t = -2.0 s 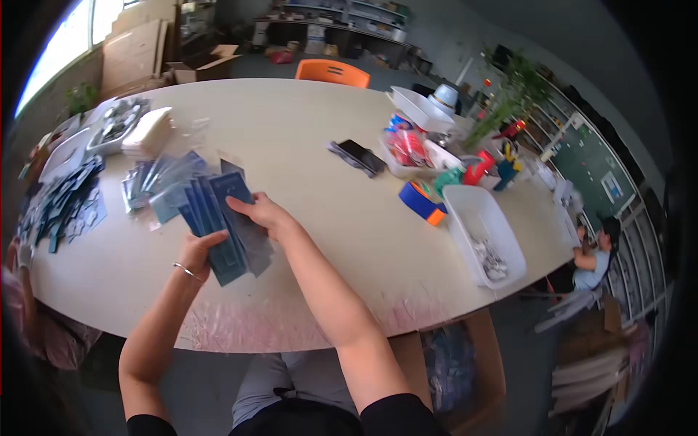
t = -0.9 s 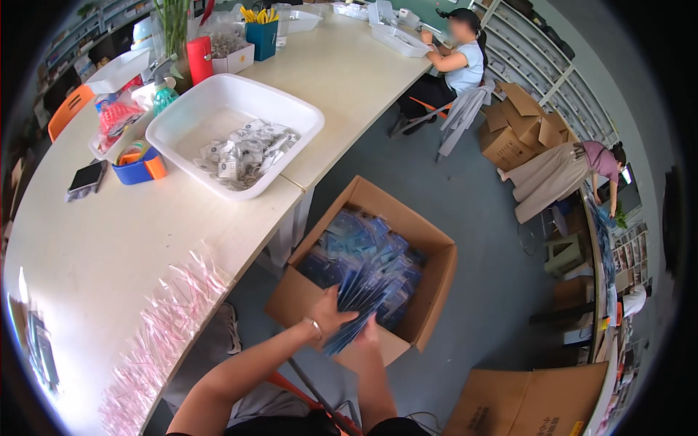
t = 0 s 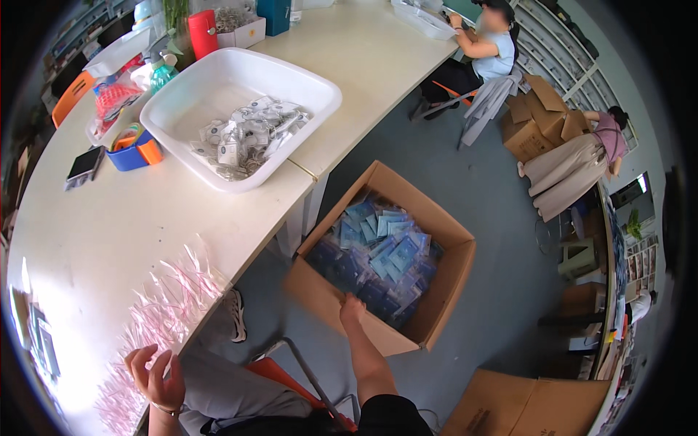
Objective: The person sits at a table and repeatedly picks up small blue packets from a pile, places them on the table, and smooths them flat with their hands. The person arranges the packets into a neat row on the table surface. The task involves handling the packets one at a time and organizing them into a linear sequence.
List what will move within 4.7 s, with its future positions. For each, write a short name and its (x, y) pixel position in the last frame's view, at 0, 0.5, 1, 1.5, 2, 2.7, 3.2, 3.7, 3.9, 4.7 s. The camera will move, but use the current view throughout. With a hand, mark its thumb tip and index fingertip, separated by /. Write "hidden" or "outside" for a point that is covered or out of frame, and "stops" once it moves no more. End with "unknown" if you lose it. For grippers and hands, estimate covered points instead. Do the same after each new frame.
open cardboard box of packets: (380, 259) (366, 267) (302, 298) (190, 389) stops
fanned pile of blue packets: (41, 343) (41, 343) (41, 343) (47, 318) (61, 274) (75, 232) (88, 223) (96, 222) stops
blue packet in clear sleeve: (45, 362) (45, 362) (45, 362) (45, 362) (73, 339) (99, 330) (93, 339) (78, 341) (77, 340) (84, 332)
thin pink peel-off strip: hidden hidden hidden hidden hidden hidden (75, 381) (75, 381) (69, 370) (157, 274)
left hand: (166, 355)/(163, 351) (164, 386)/(161, 382) (65, 356)/(44, 344) (51, 338)/(42, 337) (64, 292)/(50, 285) (81, 293)/(69, 273) (102, 358)/(90, 335) (100, 348)/(87, 325) (105, 349)/(94, 325) (101, 354)/(92, 329)
right hand: (342, 303)/(345, 295) (337, 314)/(341, 314) (314, 286)/(320, 282) (315, 235)/(322, 230) (99, 347)/(75, 324) (123, 293)/(107, 313) (71, 287)/(64, 272) (95, 312)/(85, 306) (105, 332)/(99, 328) (235, 259)/(239, 260)

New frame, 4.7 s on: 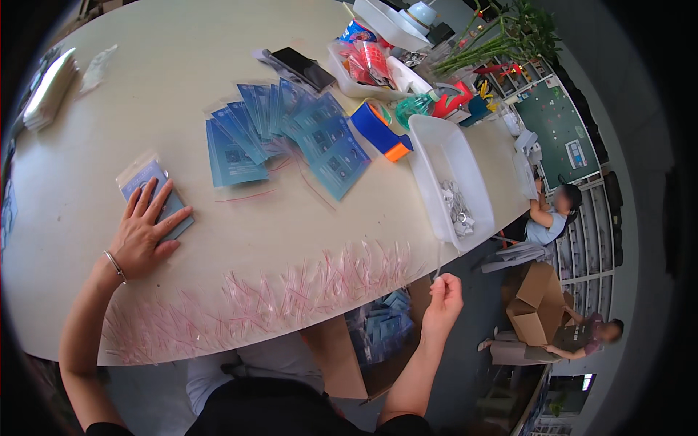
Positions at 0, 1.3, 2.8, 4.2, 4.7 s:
blue packet in clear sleeve: (156, 198) (167, 209) (181, 219) (112, 197) (112, 197)
blue packet in clear sleeve: (227, 158) (227, 158) (227, 158) (177, 207) (183, 216)
thin pink peel-off strip: hidden hidden (255, 197) hidden (211, 268)
left hand: (172, 243)/(185, 209) (184, 253)/(191, 215) (171, 270)/(164, 267) (181, 241)/(188, 198) (202, 256)/(206, 210)
right hand: (436, 276)/(434, 277) (215, 239)/(213, 232) (225, 253)/(232, 251) (198, 269)/(188, 260) (232, 257)/(231, 249)

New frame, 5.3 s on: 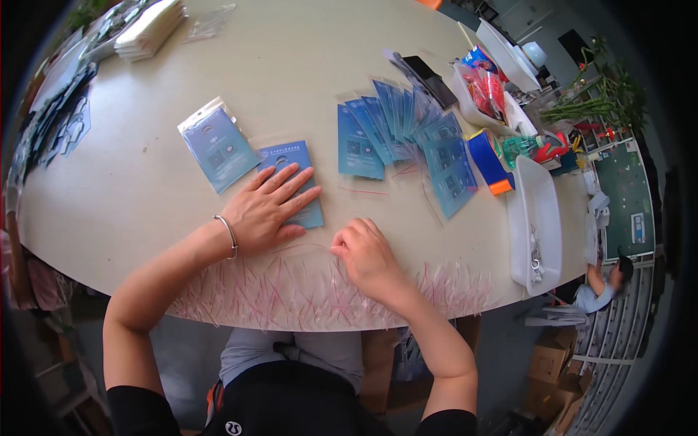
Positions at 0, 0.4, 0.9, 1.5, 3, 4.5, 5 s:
blue packet in clear sleeve: (291, 185) (288, 184) (291, 182) hidden (295, 186) (277, 173) (216, 148)
blue packet in clear sleeve: (358, 142) (358, 142) (358, 142) (358, 142) (358, 142) (356, 142) (292, 178)
thin pink peel-off strip: (305, 245) (305, 244) (316, 270) (336, 302) hidden hidden hidden
right hand: (332, 252)/(338, 249) (345, 294)/(351, 287) (332, 279)/(334, 270) (338, 325)/(343, 324) (328, 234)/(331, 230) (340, 214)/(356, 189) (321, 253)/(322, 227)

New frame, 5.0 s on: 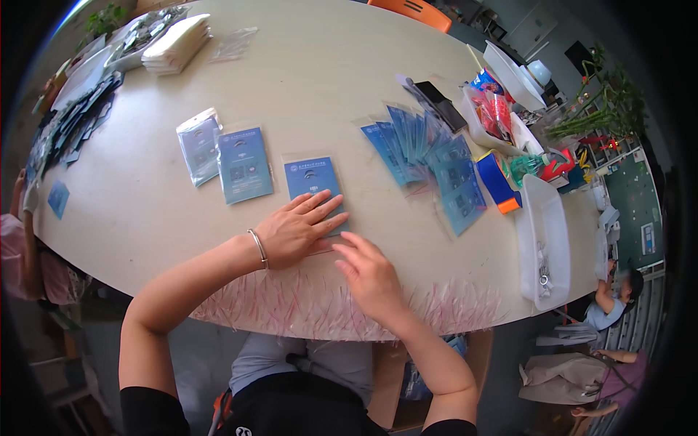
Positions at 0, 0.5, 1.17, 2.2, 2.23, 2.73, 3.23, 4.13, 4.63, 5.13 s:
blue packet in clear sleeve: (315, 196) (319, 196) (322, 194) (321, 199) (320, 200) (333, 200) (332, 202) (327, 200) (276, 157) (257, 158)
blue packet in clear sleeve: hidden hidden hidden hidden hidden (462, 205) (462, 205) (462, 205) (445, 215) (325, 197)
thin pink peel-off strip: hidden (334, 252) (305, 308) hidden hidden hidden hidden hidden hidden hidden
left hand: (322, 243)/(344, 210) (327, 246)/(350, 216) (332, 241)/(353, 211) (324, 244)/(342, 216) (322, 243)/(338, 215) (303, 245)/(299, 237) (303, 242)/(298, 237) (322, 265)/(351, 233) (301, 234)/(311, 188) (309, 221)/(328, 194)
right hand: (340, 266)/(342, 242) (359, 252)/(365, 248) (309, 331)/(315, 327) (355, 244)/(359, 239) (355, 245)/(359, 240) (356, 248)/(362, 244) (356, 246)/(363, 246) (356, 244)/(367, 247) (399, 250)/(438, 230) (349, 233)/(343, 218)

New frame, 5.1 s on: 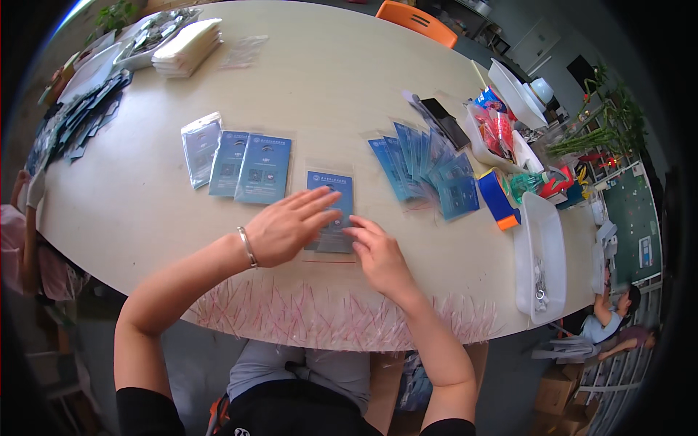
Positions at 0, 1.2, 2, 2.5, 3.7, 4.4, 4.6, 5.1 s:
blue packet in clear sleeve: (329, 211) (330, 209) (328, 212) (333, 212) (321, 192) (273, 171) stops
blue packet in clear sleeve: (389, 170) (389, 170) (389, 170) (389, 170) (389, 170) (331, 205) stops
blue packet in clear sleeve: hidden hidden hidden hidden (400, 166) (375, 194) (399, 191) (396, 191)
thin pink peel-off strip: (328, 262) (381, 320) hidden hidden hidden hidden hidden hidden
thin pink peel-off strip: hidden hidden hidden hidden hidden hidden (343, 258) (342, 278)
left hand: (312, 234)/(332, 207) (329, 244)/(351, 212) (322, 257)/(333, 228) (305, 253)/(301, 246) (335, 269)/(349, 224) (335, 247)/(353, 214) (331, 249)/(355, 225) (334, 254)/(357, 228)
right hand: (351, 246)/(346, 232) (389, 337)/(391, 334) (357, 256)/(361, 252) (355, 256)/(361, 254) (373, 235)/(390, 216) (343, 265)/(347, 237) (377, 239)/(382, 219) (357, 289)/(364, 288)

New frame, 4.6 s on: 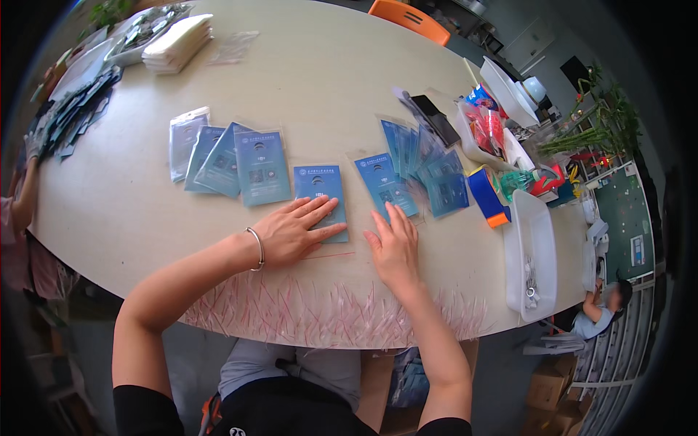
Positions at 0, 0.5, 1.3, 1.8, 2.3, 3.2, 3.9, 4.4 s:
blue packet in clear sleeve: (321, 203) (318, 203) (320, 201) (319, 204) (324, 207) (321, 210) (320, 208) (276, 167)
blue packet in clear sleeve: (386, 187) (383, 188) (383, 188) (383, 188) (383, 188) (383, 188) (383, 188) (349, 210)
thin pink peel-off strip: (329, 255) (329, 275) (308, 319) hidden hidden hidden hidden hidden
left hand: (317, 246)/(342, 221) (321, 250)/(344, 224) (322, 249)/(345, 221) (317, 245)/(339, 215) (302, 249)/(312, 236) (294, 244)/(287, 241) (322, 276)/(343, 234) (318, 232)/(328, 196)
right hand: (364, 235)/(369, 216) (344, 286)/(351, 285) (316, 336)/(312, 330) (350, 250)/(352, 231) (346, 253)/(350, 249) (343, 248)/(351, 251) (343, 248)/(357, 248) (327, 274)/(346, 240)

